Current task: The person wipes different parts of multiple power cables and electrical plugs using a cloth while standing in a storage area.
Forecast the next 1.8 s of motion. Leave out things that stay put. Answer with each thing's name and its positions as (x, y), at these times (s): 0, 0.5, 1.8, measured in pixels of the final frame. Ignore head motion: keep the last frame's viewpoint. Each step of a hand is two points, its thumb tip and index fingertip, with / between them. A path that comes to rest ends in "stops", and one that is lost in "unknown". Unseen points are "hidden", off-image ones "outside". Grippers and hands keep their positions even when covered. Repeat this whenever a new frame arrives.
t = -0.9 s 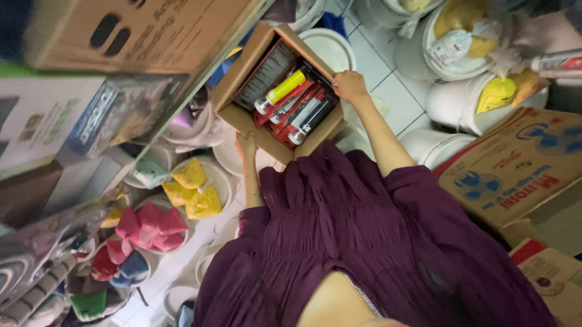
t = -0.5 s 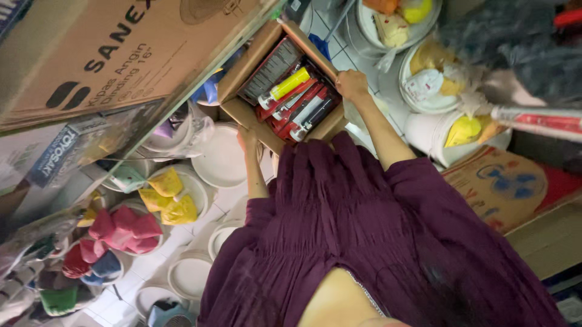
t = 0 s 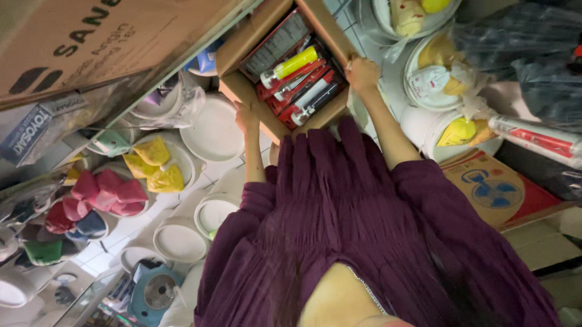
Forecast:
small open cardboard box: (286, 71) (324, 60) (334, 116)
yellow and white item in red packaging: (290, 67) (290, 67) (377, 120)
pale cloth: (360, 111) hidden (490, 152)
left hand: (256, 95)/(231, 96) (276, 81)/(266, 70) (358, 112)/(361, 102)
right hand: (347, 63)/(352, 58) (432, 78)/(430, 82) (524, 182)/(524, 163)

